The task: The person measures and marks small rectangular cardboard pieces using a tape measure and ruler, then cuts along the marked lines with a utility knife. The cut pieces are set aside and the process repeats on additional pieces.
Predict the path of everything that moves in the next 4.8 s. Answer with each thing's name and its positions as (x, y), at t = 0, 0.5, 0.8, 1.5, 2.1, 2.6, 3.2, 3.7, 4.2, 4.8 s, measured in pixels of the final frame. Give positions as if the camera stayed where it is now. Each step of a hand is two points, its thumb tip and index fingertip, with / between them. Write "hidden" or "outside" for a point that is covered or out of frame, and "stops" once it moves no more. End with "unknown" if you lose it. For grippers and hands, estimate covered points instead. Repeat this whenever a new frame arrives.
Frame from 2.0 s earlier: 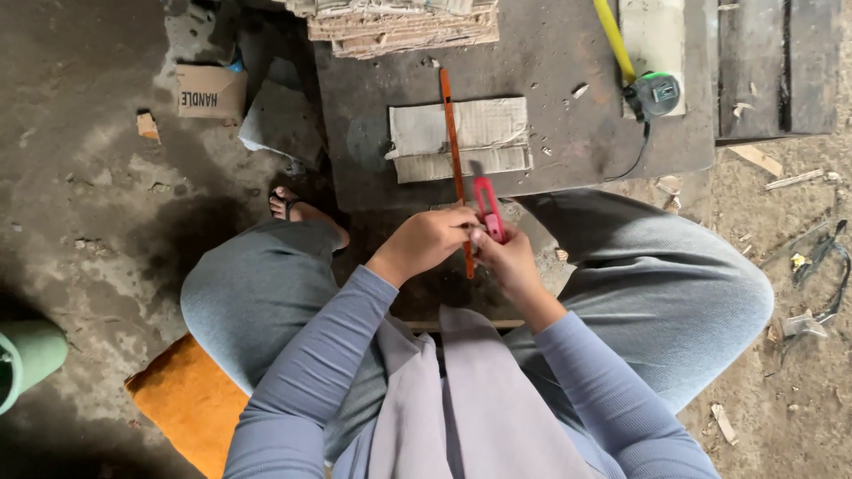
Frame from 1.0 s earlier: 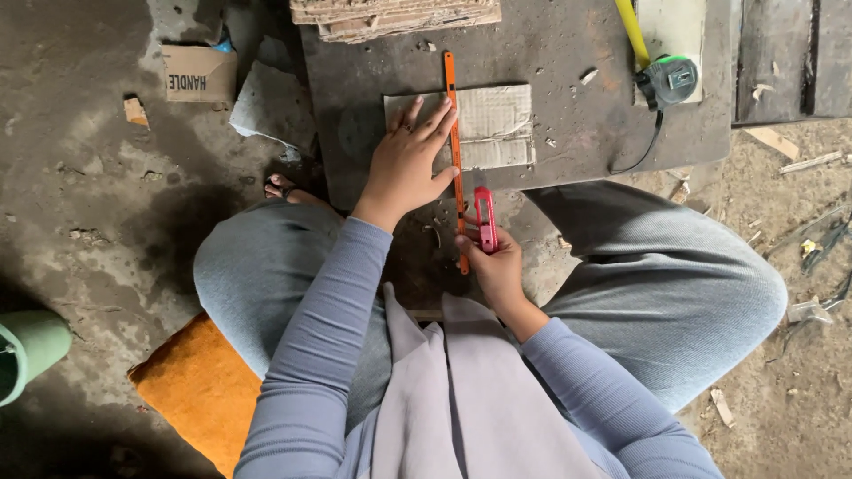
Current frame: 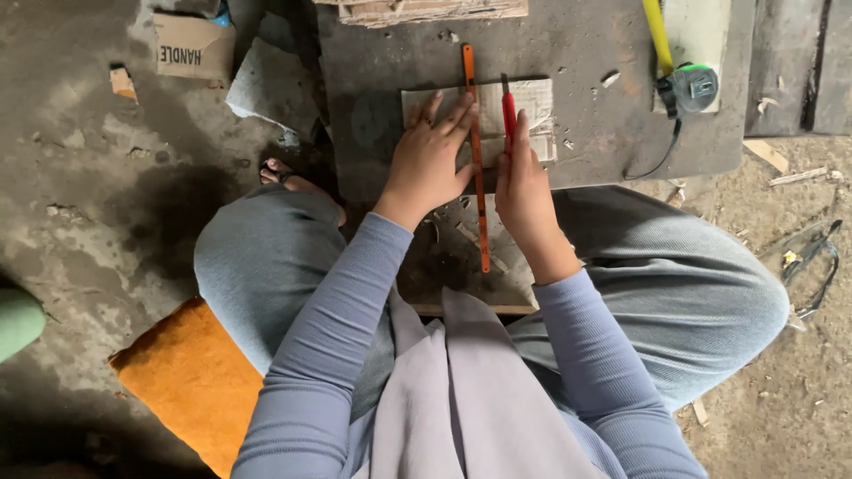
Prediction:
orange hacksaw blade used as a ruler: (477, 158) (479, 156) (480, 154) (477, 150) (478, 150) (478, 152) (478, 155) (473, 150) (449, 147) (446, 148)
red utility knife: (509, 117) (488, 117) (486, 117) (486, 115) (486, 109) (487, 146) (499, 199) (504, 118) (502, 113) (472, 116)
left hand: (475, 171)/(473, 111) (478, 166)/(478, 102) (477, 168)/(478, 100) (473, 166)/(478, 100) (474, 167)/(479, 99) (473, 162)/(476, 103) (477, 167)/(475, 102) (474, 158)/(473, 107) (463, 154)/(452, 115) (453, 157)/(465, 103)
right hand: (506, 158)/(525, 117) (489, 170)/(501, 122) (488, 170)/(499, 124) (483, 170)/(495, 122) (486, 164)/(494, 115) (497, 202)/(496, 151) (519, 239)/(507, 197) (510, 163)/(516, 112) (506, 160)/(512, 114) (486, 162)/(476, 111)

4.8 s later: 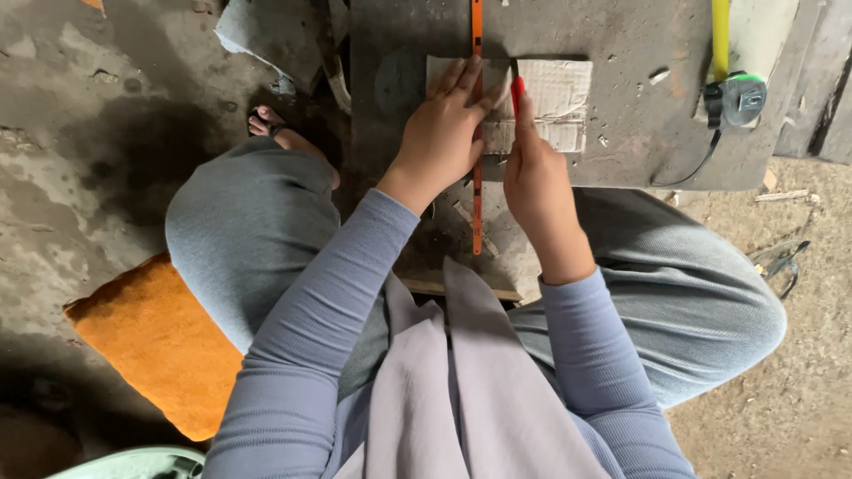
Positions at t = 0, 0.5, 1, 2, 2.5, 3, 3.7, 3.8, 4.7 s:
orange hacksaw blade used as a ruler: (477, 126) (479, 127) (480, 130) (482, 137) (479, 137) (458, 123) (339, 159) (339, 158) (546, 173)
red utility knife: (518, 96) (513, 125) (514, 190) (622, 40) (609, 18) (626, 91) (522, 54) (505, 49) outside
creased cardboard piece: (509, 105) (509, 105) (509, 105) (547, 104) (589, 88) (553, 124) (463, 85) (453, 87) outside
small square cardboard piece: hidden hidden hidden (450, 103) (450, 103) (450, 103) (450, 103) (450, 103) outside
left hand: (482, 137)/(508, 79) (487, 140)/(499, 90) (488, 141)/(500, 90) (492, 148)/(499, 97) (485, 143)/(500, 97) (463, 175)/(486, 174) (340, 257)/(387, 231) (345, 238)/(389, 218) (537, 249)/(551, 258)
right hand: (522, 150)/(525, 91) (514, 185)/(518, 124) (512, 247)/(522, 192) (574, 97)/(604, 91) (606, 77)/(612, 53) (597, 125)/(607, 122) (507, 89)/(522, 66) (493, 79)/(519, 49) outside

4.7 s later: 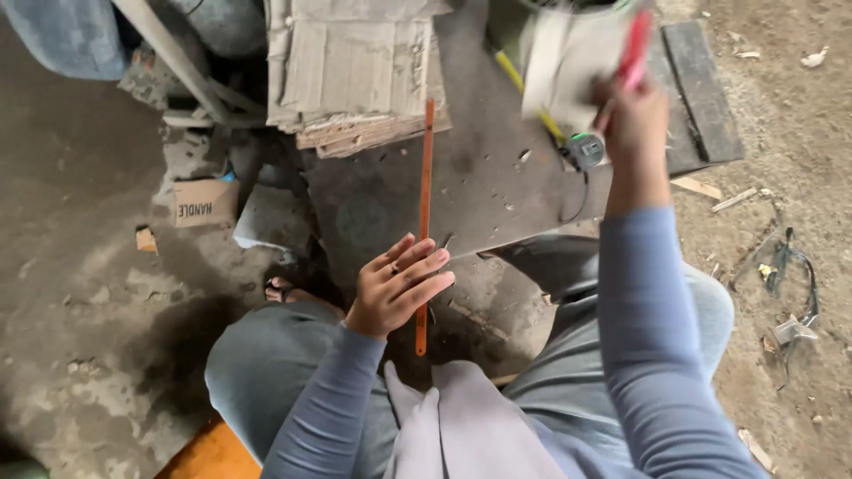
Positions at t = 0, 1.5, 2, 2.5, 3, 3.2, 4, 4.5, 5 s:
orange hacksaw blade used as a ruler: (425, 226) (479, 203) (475, 218) (459, 232) (426, 241) (425, 247) (461, 240) stops
red utility knife: (635, 51) (548, 119) (532, 113) (529, 116) (541, 114) (459, 183) (538, 162) (557, 204) (520, 202)
green and black tape measure: (584, 149) (584, 149) (584, 149) (584, 149) (584, 149) (584, 149) (540, 181) (557, 202) (531, 192)
pale cardboard piece: (549, 118) (549, 118) (549, 118) (519, 122) (519, 130) (466, 206) (456, 211) stops
left hand: (444, 276)/(452, 277) (489, 238)/(502, 233) (484, 252)/(502, 249) (474, 267)/(489, 262) (443, 285)/(456, 279) (442, 293)/(456, 287) (476, 283)/(493, 276) (473, 283)/(486, 280) (477, 284)/(485, 279)
right hand: (600, 79)/(611, 90) (543, 147)/(571, 137) (536, 143)/(557, 125) (540, 143)/(551, 132) (560, 118)/(544, 111) (476, 186)/(467, 172) (531, 180)/(567, 166) (559, 212)/(557, 191) (530, 198)/(521, 190)

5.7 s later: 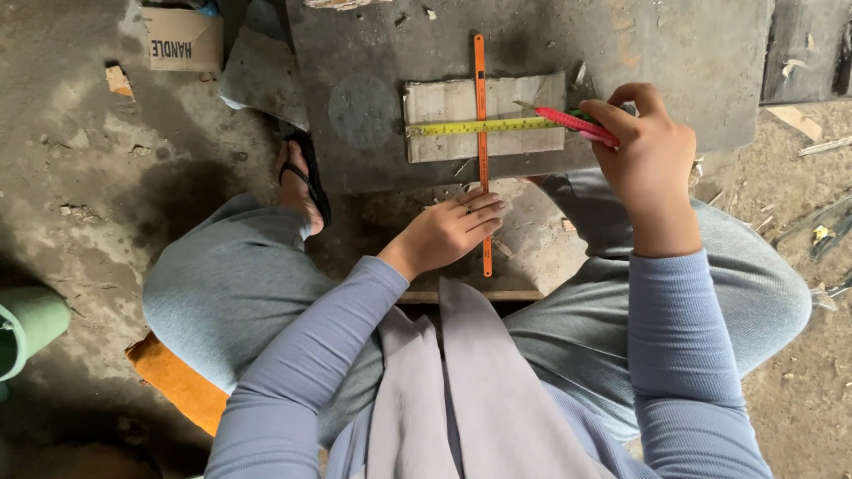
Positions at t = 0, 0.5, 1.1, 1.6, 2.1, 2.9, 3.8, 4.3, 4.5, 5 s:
red utility knife: (572, 124) (572, 125) (711, 41) (488, 135) (476, 142) (477, 130) (479, 129) (520, 120) (526, 122) (518, 108)
green and black tape measure: (596, 122) (596, 124) (678, 73) (696, 70) stops
left hand: (487, 220)/(500, 221) (488, 221)/(501, 221) (490, 221)/(500, 222) (494, 220)/(501, 218) (489, 219)/(498, 217) (476, 158)/(483, 141) (487, 169)/(484, 103) stops
right hand: (582, 124)/(583, 108) (585, 123)/(583, 107) (707, 55)/(712, 41) (496, 154)/(500, 144) (495, 155)/(495, 141) (490, 154)/(495, 132) (491, 149)/(490, 123) (522, 137)/(528, 108) (540, 142)/(539, 113) (523, 153)/(531, 100)

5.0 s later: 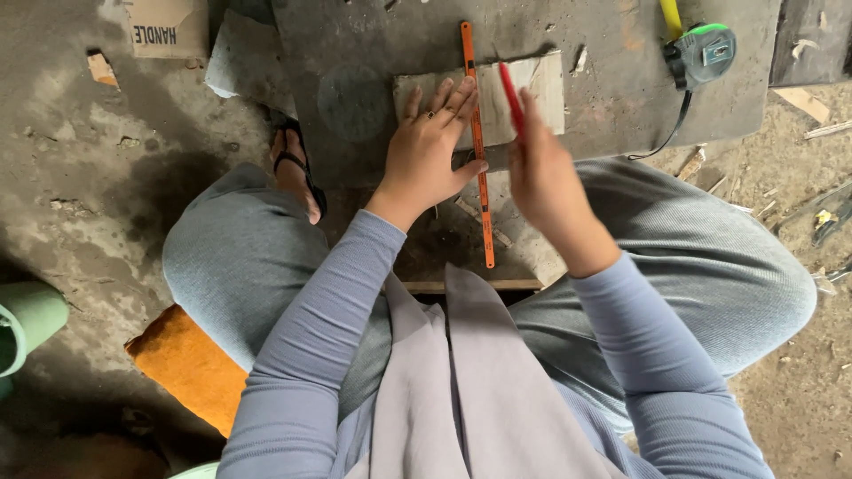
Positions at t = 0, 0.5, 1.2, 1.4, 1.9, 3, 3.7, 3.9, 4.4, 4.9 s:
red utility knife: (513, 100) (486, 102) (484, 128) (485, 147) (518, 172) (481, 123) (491, 192) (525, 192) (551, 91) (602, 9)
pale cardboard piece: (479, 102) (479, 102) (479, 102) (479, 102) (479, 102) (479, 102) (479, 102) (479, 102) (504, 103) (539, 60)
left hand: (485, 162)/(475, 91) (481, 157)/(477, 89) (472, 146)/(476, 96) (471, 144)/(475, 95) (474, 151)/(470, 94) (470, 147)/(473, 93) (475, 152)/(473, 96) (488, 157)/(471, 98) (482, 164)/(467, 98) (482, 162)/(471, 79)
right hand: (518, 147)/(526, 92) (485, 160)/(498, 109) (493, 187)/(495, 135) (494, 207)/(496, 155) (534, 223)/(532, 161) (490, 185)/(489, 130) (505, 247)/(501, 194) (535, 218)/(527, 203) (555, 132)/(563, 124) (578, 50)/(594, 49)

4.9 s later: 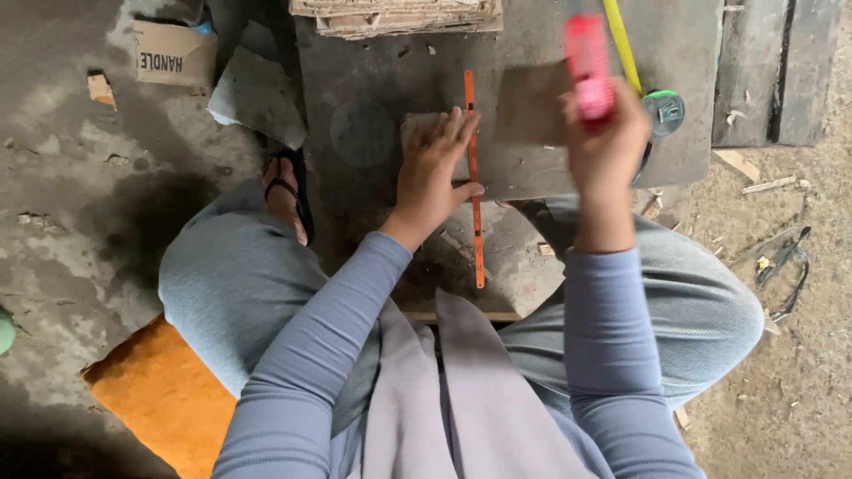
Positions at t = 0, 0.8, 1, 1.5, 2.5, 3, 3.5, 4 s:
orange hacksaw blade used as a ruler: (474, 180) (476, 180) (474, 185) (475, 183) (354, 157) (381, 159) (386, 172) (412, 142)
red utility knife: (588, 67) (692, 147) (634, 160) (528, 213) (520, 111) (455, 126) (491, 102) outside
pale cardboard piece: (535, 104) (601, 165) (561, 182) (495, 221) (459, 144) (437, 140) (443, 134) outside
small square cardboard piece: (434, 146) (434, 146) (434, 146) (434, 146) (434, 146) (425, 149) (439, 141) outside
left hand: (480, 189)/(476, 116) (481, 176)/(493, 125) (488, 172)/(499, 107) (490, 161)/(493, 113) (380, 175)/(386, 174) (387, 173)/(389, 190) (388, 177)/(407, 192) (418, 166)/(432, 185)
right hand: (568, 97)/(581, 97) (642, 165)/(655, 184) (595, 183)/(608, 195) (503, 239)/(502, 239) (493, 146)/(510, 159) (464, 156)/(479, 151) (466, 144)/(483, 127) outside

